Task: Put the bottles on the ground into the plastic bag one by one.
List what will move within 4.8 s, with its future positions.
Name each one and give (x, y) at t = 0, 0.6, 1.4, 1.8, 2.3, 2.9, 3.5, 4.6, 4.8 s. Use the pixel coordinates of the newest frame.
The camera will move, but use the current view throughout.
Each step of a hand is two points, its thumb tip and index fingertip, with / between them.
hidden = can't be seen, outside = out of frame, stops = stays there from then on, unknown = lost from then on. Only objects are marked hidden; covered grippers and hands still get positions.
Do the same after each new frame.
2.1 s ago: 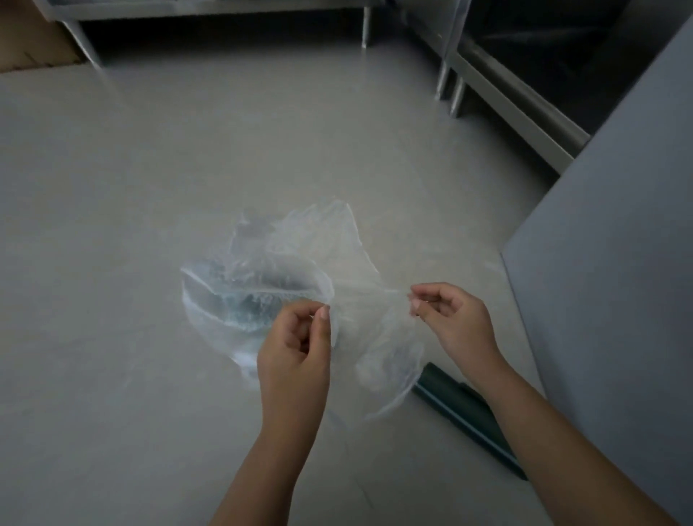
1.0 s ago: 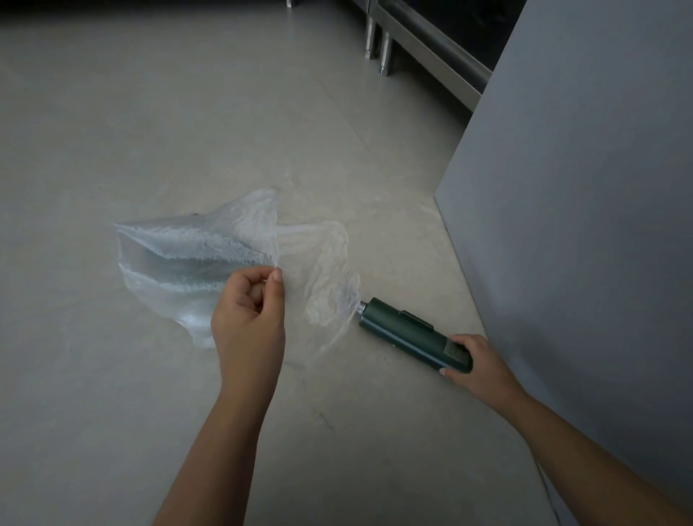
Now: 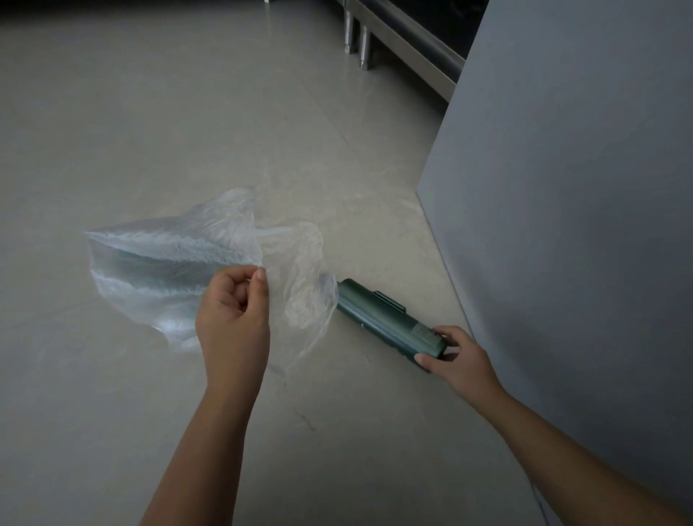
translucent plastic bag with bottles: (206, 271) (207, 265) (167, 254) (116, 234) (127, 232) (76, 255) (99, 254) (98, 278) (98, 283)
dark green pump bottle: (390, 322) (400, 278) (328, 276) (228, 281) (181, 267) (175, 277) (160, 289) stops
left hand: (259, 266)/(267, 274) (270, 252)/(277, 257) (207, 244)/(213, 248) (126, 260)/(135, 265) (87, 283)/(95, 283) (86, 304)/(95, 306) (77, 312)/(85, 307) (25, 339)/(38, 339) (21, 345)/(34, 345)
right hand: (415, 356)/(428, 331) (437, 321)/(448, 301) (387, 314)/(395, 275) (261, 307)/(276, 274) (183, 298)/(212, 276) (191, 304)/(205, 291) (156, 333)/(141, 314) (147, 307)/(166, 308) (124, 349)/(175, 328)

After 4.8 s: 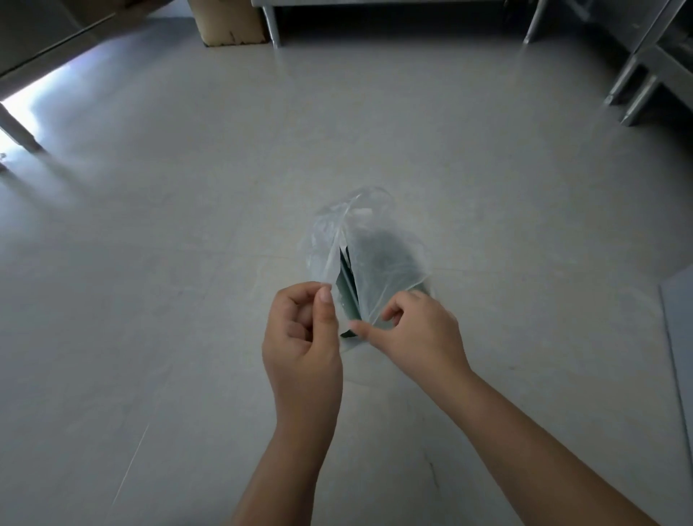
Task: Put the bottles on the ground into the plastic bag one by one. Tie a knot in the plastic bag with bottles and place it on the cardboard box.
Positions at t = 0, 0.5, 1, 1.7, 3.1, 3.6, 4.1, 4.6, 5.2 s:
translucent plastic bag with bottles: (368, 260) (369, 262) (403, 248) (423, 272) (459, 353) (467, 370) (468, 376) (476, 385) (470, 384)
dark green pump bottle: (375, 280) (375, 280) (406, 263) hidden hidden hidden hidden hidden hidden
left hand: (325, 289)/(332, 293) (322, 288)/(331, 293) (346, 135)/(351, 142) (385, 108)/(380, 120) (464, 241)/(487, 250) (479, 275)/(478, 255) (486, 282)/(480, 280) (490, 284)/(487, 286) (499, 309)/(498, 309)
right hand: (349, 319)/(384, 320) (374, 320)/(377, 328) (464, 190)/(466, 201) (543, 123)/(539, 131) (495, 233)/(481, 244) (486, 267)/(501, 258) (479, 282)/(487, 278) (484, 311)/(501, 297) (496, 306)/(504, 307)

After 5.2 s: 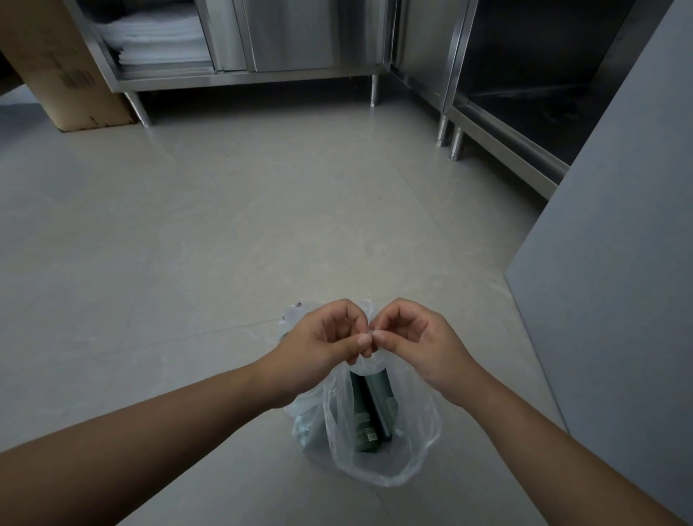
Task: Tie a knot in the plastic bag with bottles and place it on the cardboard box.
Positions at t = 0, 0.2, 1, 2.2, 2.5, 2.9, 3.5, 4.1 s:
translucent plastic bag with bottles: (364, 408) (363, 405) (361, 396) (358, 399) (356, 404) (350, 396) (351, 379) (351, 384)
left hand: (371, 337)/(367, 339) (373, 342)/(367, 343) (376, 351)/(373, 353) (366, 343)/(376, 340) (369, 330)/(368, 341) (342, 317)/(341, 328) (275, 326)/(278, 335) (295, 317)/(298, 328)
right hand: (371, 335)/(375, 335) (373, 333)/(379, 334) (380, 325)/(387, 325) (374, 347)/(377, 340) (372, 342)/(375, 341) (387, 332)/(391, 336) (458, 366)/(458, 369) (434, 346)/(432, 350)

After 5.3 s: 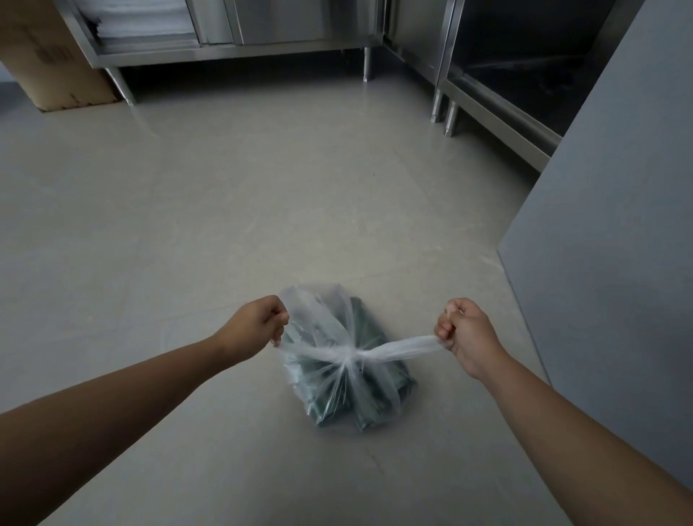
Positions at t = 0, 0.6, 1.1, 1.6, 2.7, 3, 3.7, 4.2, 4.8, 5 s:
translucent plastic bag with bottles: (346, 360) (350, 364) (351, 372) (351, 375) (350, 369) (351, 360) (257, 189) hidden hidden hidden
left hand: (283, 312)/(284, 324) (301, 314)/(301, 324) (326, 308)/(325, 317) (347, 321)/(347, 326) (337, 310)/(342, 316) (325, 289)/(335, 297) (140, 153)/(154, 154) unknown
right hand: (451, 313)/(448, 313) (445, 308)/(437, 315) (368, 308)/(367, 309) (351, 329)/(349, 325) (355, 324)/(353, 319) (365, 306)/(359, 310) (302, 116)/(271, 86) unknown

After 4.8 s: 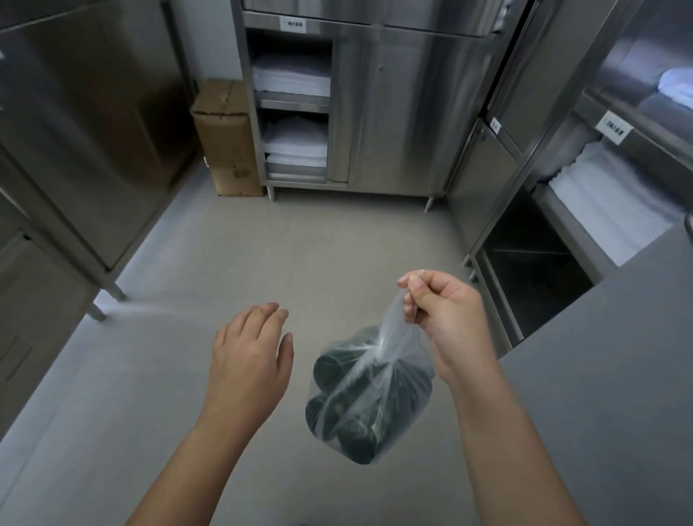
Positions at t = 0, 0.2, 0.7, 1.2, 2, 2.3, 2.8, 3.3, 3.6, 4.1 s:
translucent plastic bag with bottles: (368, 390) (311, 388) (202, 335) (228, 209) (214, 115) (178, 81) (188, 43) (194, 31) (184, 26) (170, 15)
left hand: (285, 335)/(281, 320) (231, 332)/(231, 317) (146, 299)/(152, 290) (186, 190)/(185, 192) (163, 114)/(166, 122) (146, 87)/(149, 96) (158, 48)/(159, 57) (164, 39)/(164, 48) (162, 28)/(163, 35) (155, 10)/(159, 15)
right hand: (407, 277)/(397, 283) (368, 273)/(353, 282) (258, 237)/(241, 241) (244, 159)/(234, 154) (223, 88)/(213, 82) (203, 57)/(194, 50) (188, 26)/(182, 20) (198, 16)/(192, 11) (190, 13)/(184, 9) outside

